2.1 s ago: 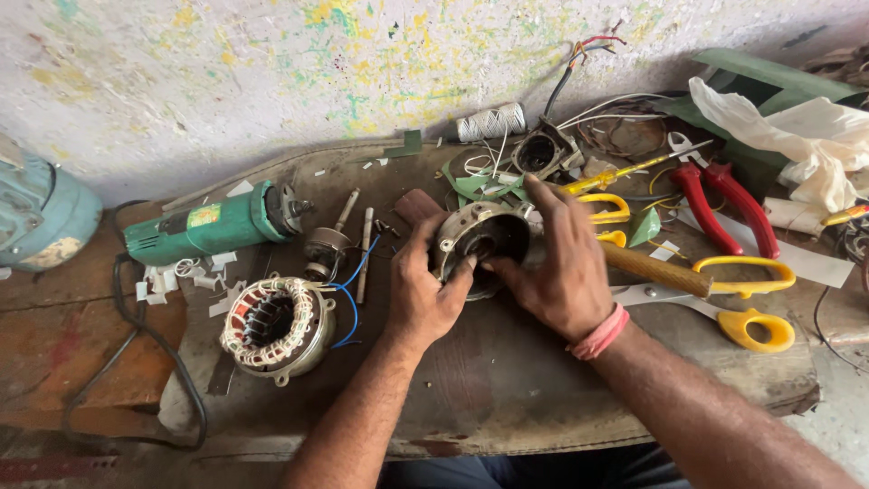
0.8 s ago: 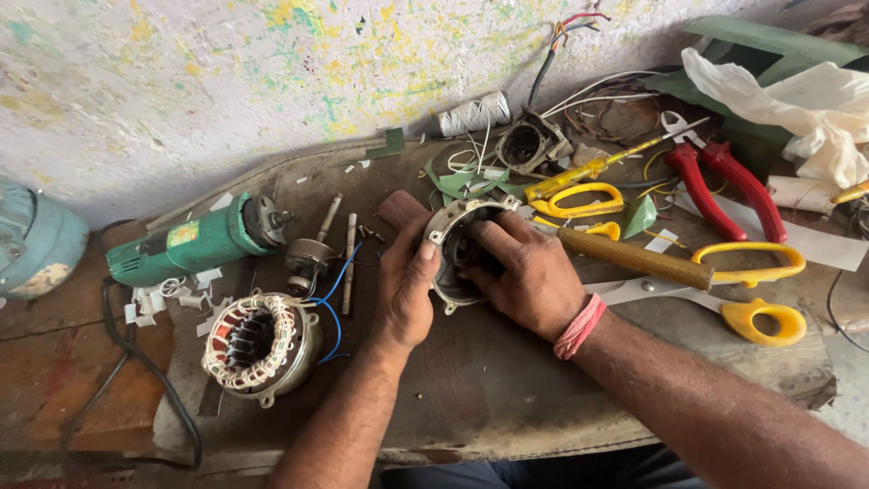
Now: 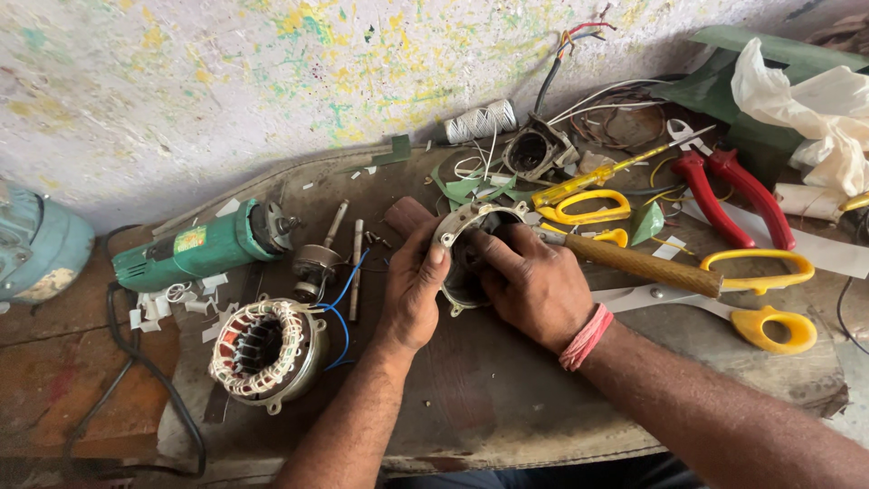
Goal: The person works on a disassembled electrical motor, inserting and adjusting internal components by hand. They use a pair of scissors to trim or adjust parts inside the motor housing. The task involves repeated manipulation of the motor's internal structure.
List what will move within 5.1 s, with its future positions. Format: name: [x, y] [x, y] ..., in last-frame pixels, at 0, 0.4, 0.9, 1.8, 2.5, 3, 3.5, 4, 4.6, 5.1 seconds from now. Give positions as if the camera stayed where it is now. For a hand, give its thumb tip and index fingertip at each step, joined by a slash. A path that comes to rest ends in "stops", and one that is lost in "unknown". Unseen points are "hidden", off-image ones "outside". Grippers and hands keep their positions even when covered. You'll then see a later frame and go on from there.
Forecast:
left hand: [440, 251]/[456, 218] [438, 251]/[455, 217] [434, 251]/[458, 218] [424, 246]/[456, 223] [429, 253]/[462, 224] [434, 245]/[464, 226] [433, 244]/[461, 223] [444, 247]/[464, 222] [470, 291]/[468, 231] [477, 297]/[471, 225]
right hand: [482, 273]/[467, 232] [473, 283]/[468, 239] [470, 278]/[472, 231] [470, 276]/[476, 233] [464, 279]/[472, 233] [491, 278]/[472, 233] [485, 277]/[480, 229] [485, 276]/[480, 231] [484, 281]/[483, 234] [486, 275]/[490, 232]

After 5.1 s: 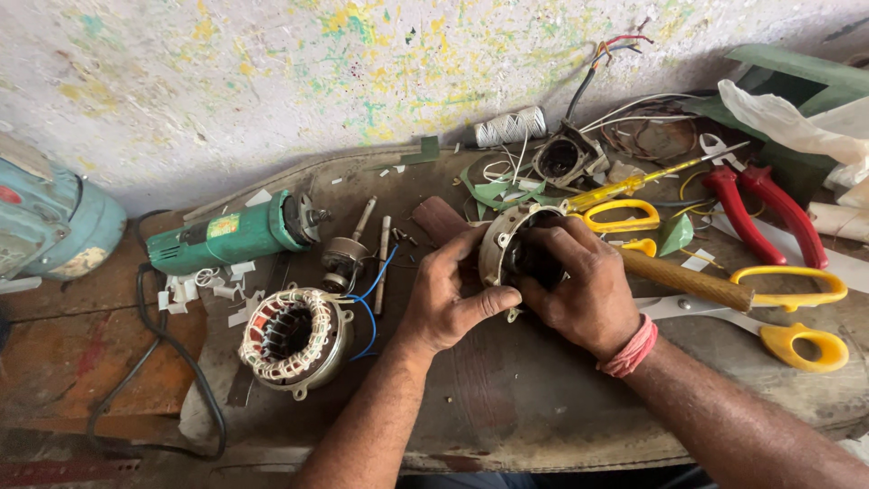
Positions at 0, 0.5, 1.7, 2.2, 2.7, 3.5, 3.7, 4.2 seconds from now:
left hand: [514, 298]/[507, 226] [508, 289]/[506, 229] [490, 268]/[497, 227] stops

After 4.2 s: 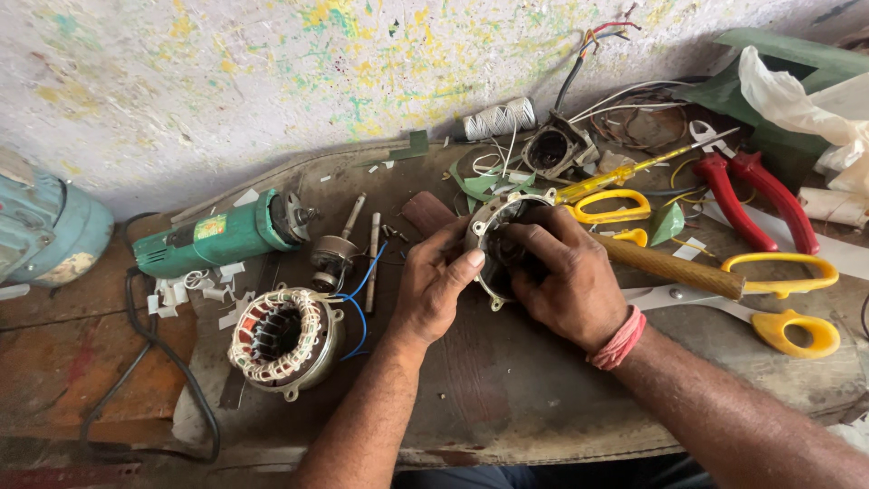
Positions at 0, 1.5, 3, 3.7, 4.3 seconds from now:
left hand: [476, 255]/[487, 215] [475, 256]/[485, 216] [502, 276]/[481, 210] stops
right hand: [518, 272]/[503, 229] [515, 267]/[509, 226] [515, 263]/[519, 220] [510, 268]/[514, 221] [516, 267]/[504, 225]

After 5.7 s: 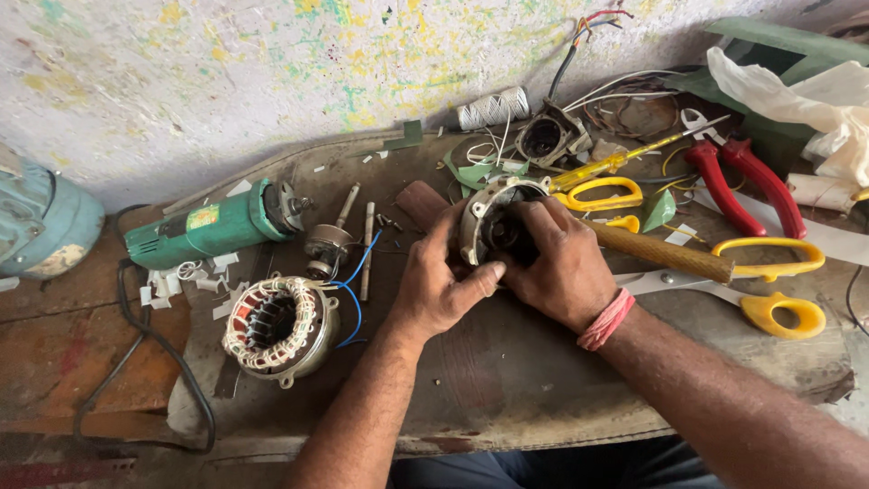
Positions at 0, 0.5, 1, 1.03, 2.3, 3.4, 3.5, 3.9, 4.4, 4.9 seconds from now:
round metal motor end cover: [505, 231] [505, 229] [506, 230] [506, 230] [505, 232] [497, 236] [497, 235] [495, 236] [484, 245] [485, 237]
left hand: [499, 267]/[480, 200] [495, 265]/[478, 202] [498, 268]/[480, 202] [498, 269]/[481, 202] [496, 272]/[482, 208] [490, 260]/[476, 200] [488, 259]/[476, 201] [488, 262]/[475, 199] [468, 250]/[466, 204] [472, 235]/[456, 207]
right hand: [501, 255]/[511, 203] [501, 257]/[505, 206] [504, 250]/[503, 204] [504, 250]/[503, 204] [503, 255]/[499, 207] [500, 257]/[496, 211] [499, 258]/[497, 209] [497, 259]/[493, 213] [495, 269]/[484, 225] [503, 273]/[481, 221]

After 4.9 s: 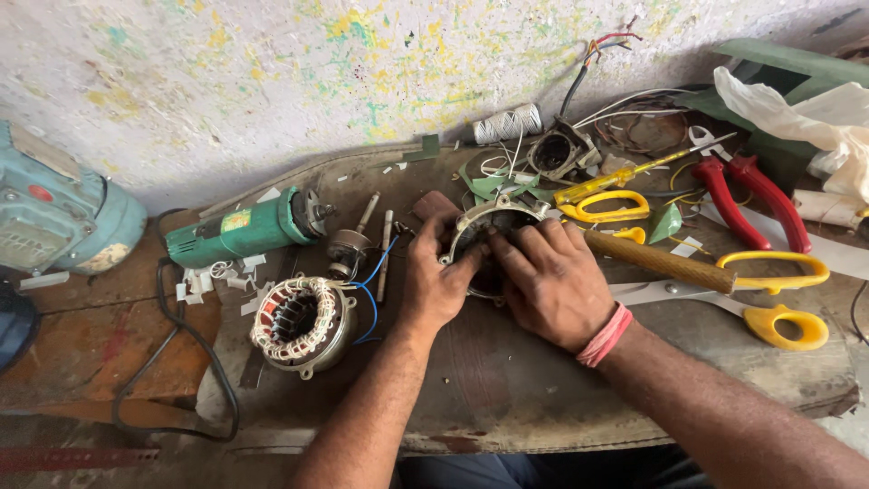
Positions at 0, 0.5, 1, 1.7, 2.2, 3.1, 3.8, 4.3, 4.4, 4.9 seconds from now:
left hand: [483, 246]/[469, 219] [488, 249]/[471, 223] [490, 249]/[475, 224] [495, 253]/[475, 234] [493, 250]/[472, 228] [490, 259]/[477, 219] [492, 259]/[481, 217] [492, 257]/[479, 216] [495, 256]/[479, 216] [495, 255]/[485, 232]
right hand: [511, 282]/[491, 232] [517, 251]/[528, 198] [516, 247]/[529, 212] [513, 255]/[521, 217] [499, 273]/[507, 235] [499, 265]/[509, 227] [496, 272]/[505, 231] [500, 269]/[504, 231] stops

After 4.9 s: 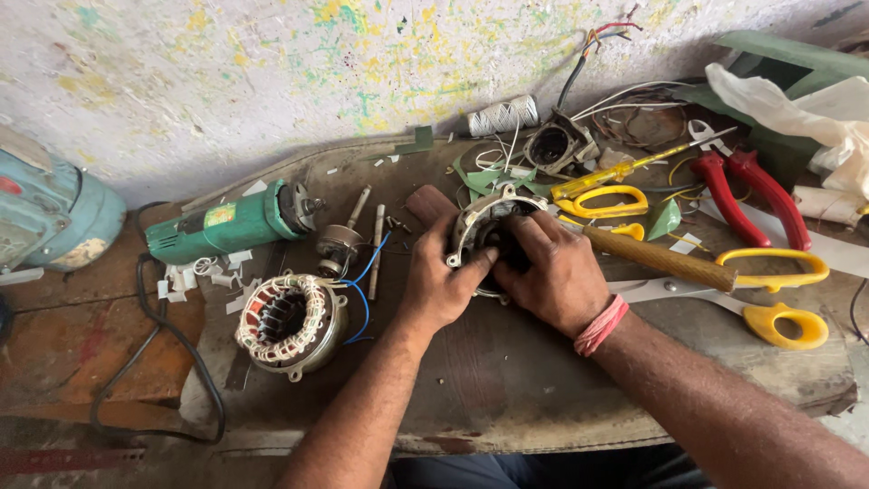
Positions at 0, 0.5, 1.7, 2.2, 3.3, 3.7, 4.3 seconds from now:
left hand: [493, 250]/[482, 226] [500, 250]/[487, 222] [467, 238]/[485, 234] [468, 237]/[486, 229] [488, 249]/[478, 226] [490, 251]/[480, 228] [495, 253]/[480, 235]

